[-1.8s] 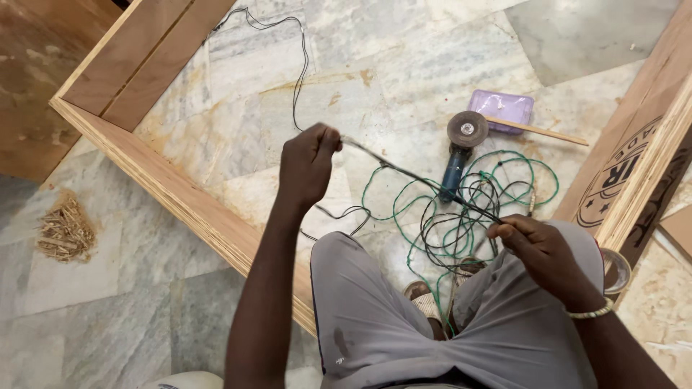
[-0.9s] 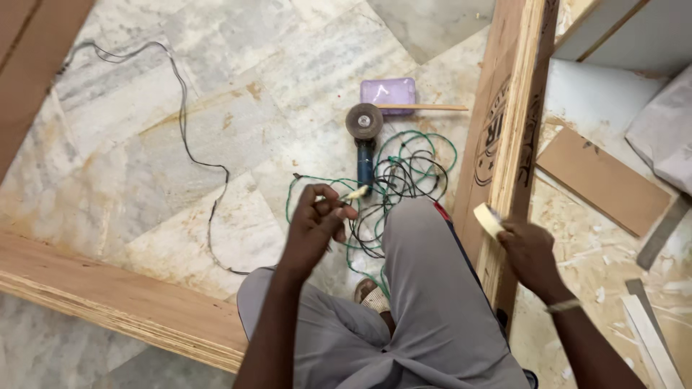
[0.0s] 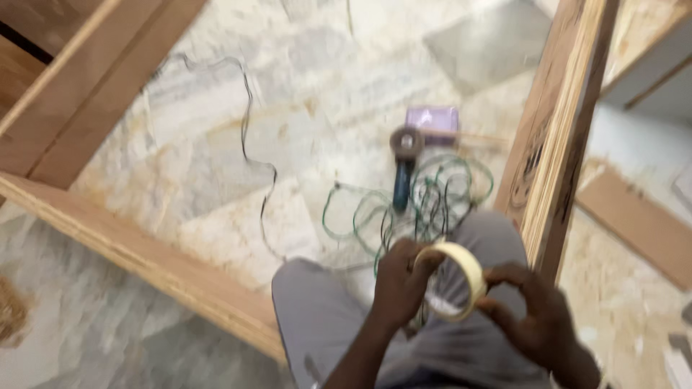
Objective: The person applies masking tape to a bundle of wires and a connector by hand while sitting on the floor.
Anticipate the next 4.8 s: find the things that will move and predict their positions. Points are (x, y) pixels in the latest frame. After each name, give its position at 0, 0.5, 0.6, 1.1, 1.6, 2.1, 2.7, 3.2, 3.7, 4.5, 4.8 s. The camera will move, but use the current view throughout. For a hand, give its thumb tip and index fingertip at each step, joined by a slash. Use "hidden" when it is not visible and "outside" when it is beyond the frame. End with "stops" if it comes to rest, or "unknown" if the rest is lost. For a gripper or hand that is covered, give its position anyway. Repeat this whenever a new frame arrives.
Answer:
roll of masking tape: (451, 281) (436, 262) (435, 259) (421, 255) (410, 255) (399, 249) (396, 245) (406, 248) (474, 186) (516, 147) (436, 231)
black wires with taped connector: (424, 227) (414, 217) (415, 215) (423, 211) (410, 216) (415, 203) (416, 207) (415, 204) (394, 226) (380, 210) (399, 214)
left hand: (439, 258)/(438, 254) (425, 237)/(424, 244) (422, 236)/(424, 246) (402, 232)/(407, 239) (394, 233)/(389, 240) (379, 225)/(383, 231) (372, 218)/(383, 230) (389, 223)/(398, 241) (380, 241)/(386, 204) (361, 213)/(376, 217) (381, 221)/(389, 215)
right hand: (484, 305)/(492, 275) (466, 272)/(471, 253) (461, 267)/(467, 251) (454, 264)/(459, 239) (440, 268)/(449, 238) (427, 255)/(434, 243) (432, 260)/(437, 253) (431, 254)/(434, 241) (480, 199)/(487, 159) (480, 183)/(480, 163) (440, 245)/(431, 227)

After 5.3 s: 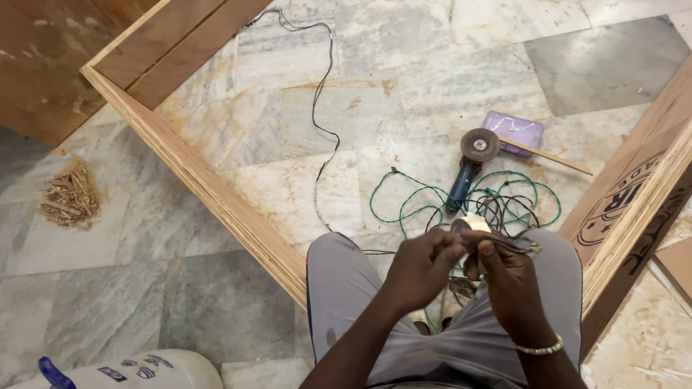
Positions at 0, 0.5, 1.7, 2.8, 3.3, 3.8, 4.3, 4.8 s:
roll of masking tape: (471, 232) (470, 262) (474, 246) (462, 249) (458, 254) (445, 238) (447, 236) (435, 230)
black wires with taped connector: (508, 244) (468, 223) (446, 235) (471, 218) (466, 231) (467, 222) (464, 250) (456, 253)
left hand: (458, 251)/(455, 248) (472, 253)/(465, 233) (433, 251)/(426, 251) (445, 239)/(447, 228) (460, 248)/(452, 236) (452, 249)/(451, 245) (440, 251)/(436, 249) (444, 260)/(443, 250)
right hand: (487, 245)/(464, 244) (474, 285)/(491, 243) (478, 253)/(477, 258) (469, 262)/(492, 223) (457, 275)/(484, 229) (451, 265)/(464, 228) (447, 261)/(458, 238) (463, 271)/(473, 240)

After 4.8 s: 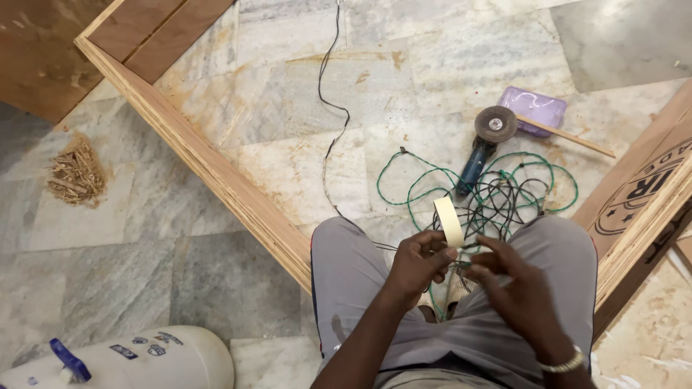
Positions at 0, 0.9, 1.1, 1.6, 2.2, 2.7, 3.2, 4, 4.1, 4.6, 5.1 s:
roll of masking tape: (448, 221) (462, 250) (465, 226) (461, 227) (465, 238) (454, 217) (495, 217) (480, 268) (478, 254) (471, 237) (467, 241)
black wires with taped connector: (469, 246) (481, 234) (493, 236) (478, 264) (485, 210) (483, 248) (468, 256) (488, 227) (493, 215) (467, 205) (449, 223)
left hand: (456, 253)/(455, 242) (460, 254)/(448, 228) (464, 264)/(434, 223) (463, 267)/(467, 254) (453, 250)/(441, 225) (446, 256)/(455, 242) (448, 244)/(438, 223) (459, 246)/(458, 247) (464, 252)/(464, 248) (462, 253)/(455, 249) (454, 250)/(454, 247)
right hand: (476, 265)/(487, 233) (463, 276)/(452, 253) (474, 256)/(468, 211) (476, 252)/(489, 194) (468, 253)/(469, 230) (480, 273)/(467, 263) (510, 230)/(506, 189) (481, 302)/(488, 283) (477, 281)/(486, 252) (481, 254)/(478, 215) (454, 231)/(461, 204)

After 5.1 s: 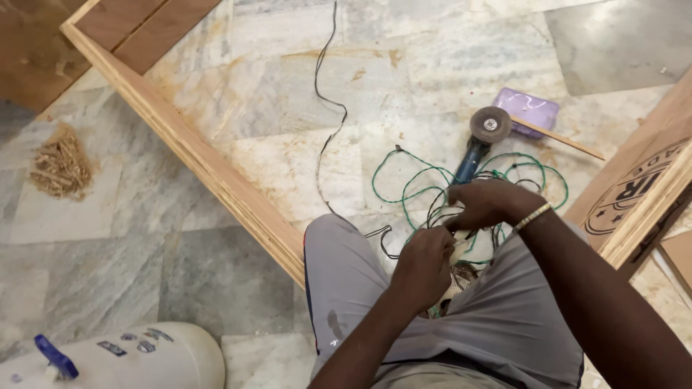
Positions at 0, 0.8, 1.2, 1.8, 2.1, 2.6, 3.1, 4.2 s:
roll of masking tape: (460, 240) (488, 202) (466, 250) (475, 225) (485, 224) (484, 229) (488, 229) (462, 239)
black wires with taped connector: (441, 221) (453, 216) (470, 216) (473, 256) (464, 259) (464, 264) (496, 197) (453, 230)
left hand: (447, 249)/(446, 246) (437, 215)/(435, 216) (454, 217)/(452, 223) (452, 267)/(457, 263) (454, 265)/(453, 256) (469, 236)/(475, 221) (469, 217)/(464, 198) (459, 231)/(451, 228)
right hand: (446, 230)/(453, 202) (488, 223)/(502, 221) (468, 285)/(475, 259) (504, 238)/(462, 203) (509, 229)/(469, 189) (515, 260)/(477, 206) (506, 258)/(528, 205) (467, 248)/(482, 213)

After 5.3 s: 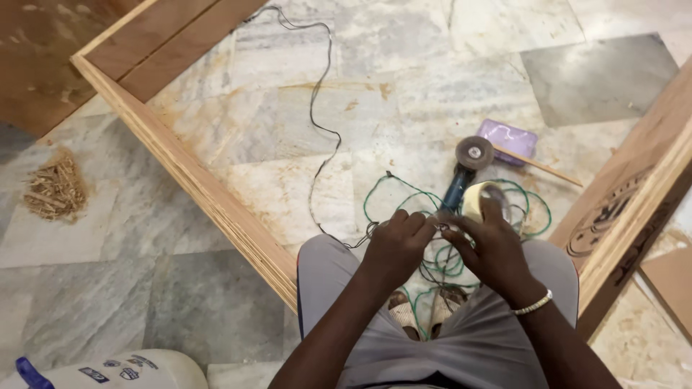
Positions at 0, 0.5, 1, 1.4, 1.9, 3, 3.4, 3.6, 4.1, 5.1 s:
roll of masking tape: (483, 205) (481, 204) (475, 214) (484, 206) (467, 210) (500, 206) (489, 279) (494, 270) (482, 279) (471, 287)
black wires with taped connector: (438, 227) (431, 232) (441, 235) (444, 233) (438, 222) (466, 234) (471, 228) (486, 243) (473, 257) (469, 251)
left hand: (423, 234)/(430, 223) (440, 238)/(434, 239) (435, 236)/(440, 230) (435, 227)/(442, 233) (423, 213)/(422, 217) (445, 242)/(450, 240) (480, 270)/(477, 236) (489, 282)/(483, 245) (480, 269)/(467, 254) (471, 255)/(462, 246)
right hand: (448, 235)/(450, 218) (450, 241)/(454, 229) (450, 248)/(454, 239) (458, 241)/(462, 233) (453, 248)/(453, 246) (486, 244)/(481, 227) (488, 303)/(523, 241) (482, 301)/(520, 237) (491, 279)/(489, 271) (482, 263)/(472, 267)

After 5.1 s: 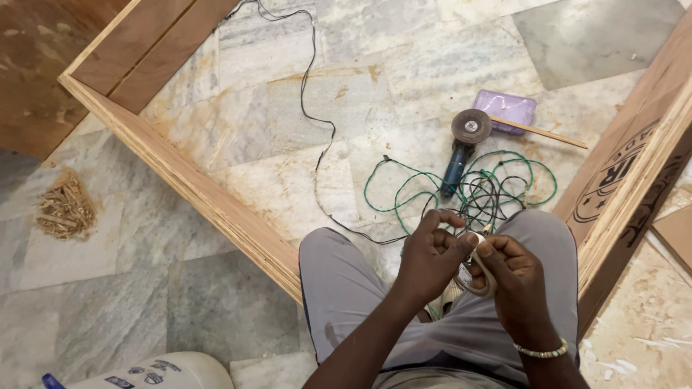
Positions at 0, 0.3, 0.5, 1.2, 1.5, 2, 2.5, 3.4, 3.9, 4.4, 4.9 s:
roll of masking tape: (476, 270) (471, 262) (457, 256) (449, 220) (492, 222) (463, 242) (479, 242) (508, 250) (484, 245) (477, 273) (465, 216)
black wires with taped connector: (471, 234) (477, 238) (469, 245) (459, 245) (456, 239) (489, 241) (504, 239) (480, 218) (485, 223) (485, 240) (478, 239)
left hand: (472, 238)/(464, 229) (466, 255)/(460, 248) (453, 249)/(451, 246) (451, 253)/(448, 248) (444, 237)/(439, 238) (461, 255)/(459, 257) (463, 255)/(463, 236) (460, 234)/(462, 243) (461, 231)/(467, 228) (465, 245)/(464, 252) (469, 245)/(462, 240)
right hand: (485, 245)/(476, 250) (475, 250)/(472, 252) (465, 267)/(472, 250) (447, 221)/(446, 194) (491, 256)/(501, 223) (467, 265)/(469, 242) (511, 215)/(497, 193) (511, 278)/(506, 241) (516, 251)/(527, 208) (455, 233)/(476, 239) (461, 204)/(455, 194)

